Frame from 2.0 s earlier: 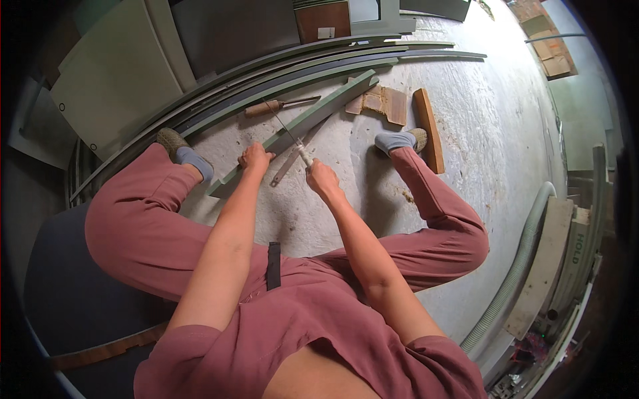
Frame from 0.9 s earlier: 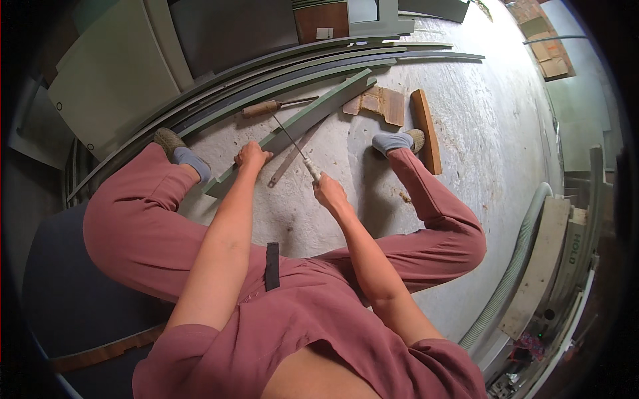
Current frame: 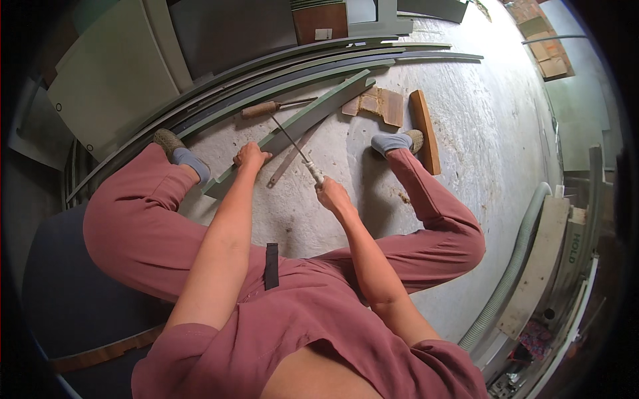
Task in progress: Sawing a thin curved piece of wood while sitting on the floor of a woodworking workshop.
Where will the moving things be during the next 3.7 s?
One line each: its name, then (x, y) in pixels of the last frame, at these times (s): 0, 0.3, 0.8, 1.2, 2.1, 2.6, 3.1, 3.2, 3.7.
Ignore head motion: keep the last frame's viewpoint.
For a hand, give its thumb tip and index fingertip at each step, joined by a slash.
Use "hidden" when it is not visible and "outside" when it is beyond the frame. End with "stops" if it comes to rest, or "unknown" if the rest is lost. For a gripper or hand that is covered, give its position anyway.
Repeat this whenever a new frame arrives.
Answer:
right hand: (319, 185)/(323, 184) (316, 181)/(320, 180) (311, 180)/(316, 178) (309, 179)/(312, 179) (313, 181)/(317, 179) (314, 182)/(318, 181) (310, 177)/(316, 176) stops

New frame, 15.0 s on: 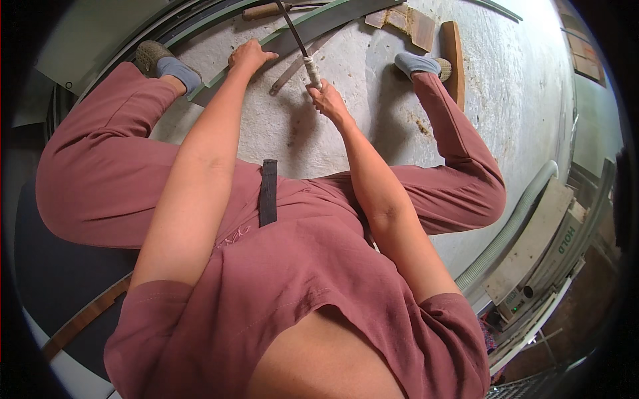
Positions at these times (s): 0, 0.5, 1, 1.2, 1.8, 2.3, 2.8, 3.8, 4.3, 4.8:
thin hand saw with white handle: (307, 57) (307, 57) (307, 57) (306, 56) (306, 46) (311, 57) (314, 60) (331, 67) (345, 56) (325, 68)
right hand: (309, 89)/(313, 90) (309, 89)/(315, 91) (310, 89)/(316, 89) (311, 88)/(317, 88) (315, 80)/(324, 82) (321, 90)/(328, 92) (332, 96)/(336, 99) (339, 101)/(347, 103) (346, 87)/(354, 80) (333, 98)/(343, 95)

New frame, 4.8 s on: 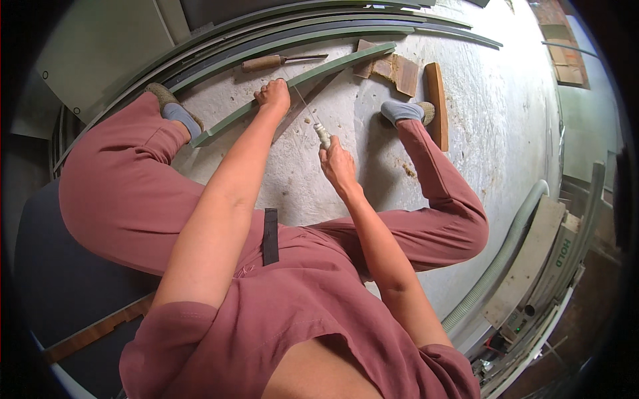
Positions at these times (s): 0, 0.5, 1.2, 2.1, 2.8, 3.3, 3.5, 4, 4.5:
thin hand saw with white handle: (316, 122) (304, 107) (298, 90) (315, 129) (334, 140) (304, 131) (302, 132) (307, 137) (299, 120)
left hand: (280, 92)/(280, 90) (277, 94)/(280, 94) (278, 93)/(281, 94) (278, 94)/(281, 95) (279, 93)/(281, 92) (259, 108)/(256, 104) stops
right hand: (323, 150)/(332, 146) (311, 133)/(318, 129) (311, 117)/(316, 115) (322, 148)/(329, 144) (339, 168)/(345, 159) (312, 159)/(319, 153) (309, 156)/(315, 150) (312, 155)/(318, 148) (306, 141)/(312, 136)

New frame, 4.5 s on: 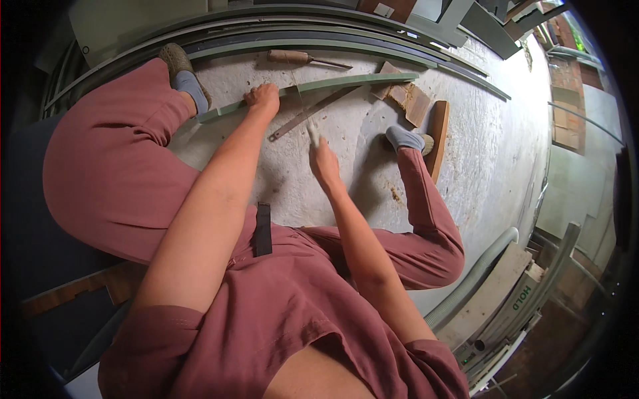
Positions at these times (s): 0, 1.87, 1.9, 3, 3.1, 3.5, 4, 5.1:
thin hand saw with white handle: (310, 122) (296, 138) (297, 144) (299, 143) (310, 153) (293, 140) (274, 102) (271, 97)
left hand: (268, 98)/(270, 96) (256, 101)/(259, 100) (255, 101)/(258, 100) (261, 104)/(255, 98) (261, 104)/(253, 98) (251, 110)/(243, 100) (244, 105)/(243, 101) (243, 104)/(242, 101)
right hand: (312, 144)/(317, 140) (299, 151)/(303, 146) (301, 158)/(305, 154) (306, 161)/(311, 157) (316, 176)/(322, 171) (297, 169)/(305, 164) (279, 130)/(285, 125) (283, 123)/(287, 122)

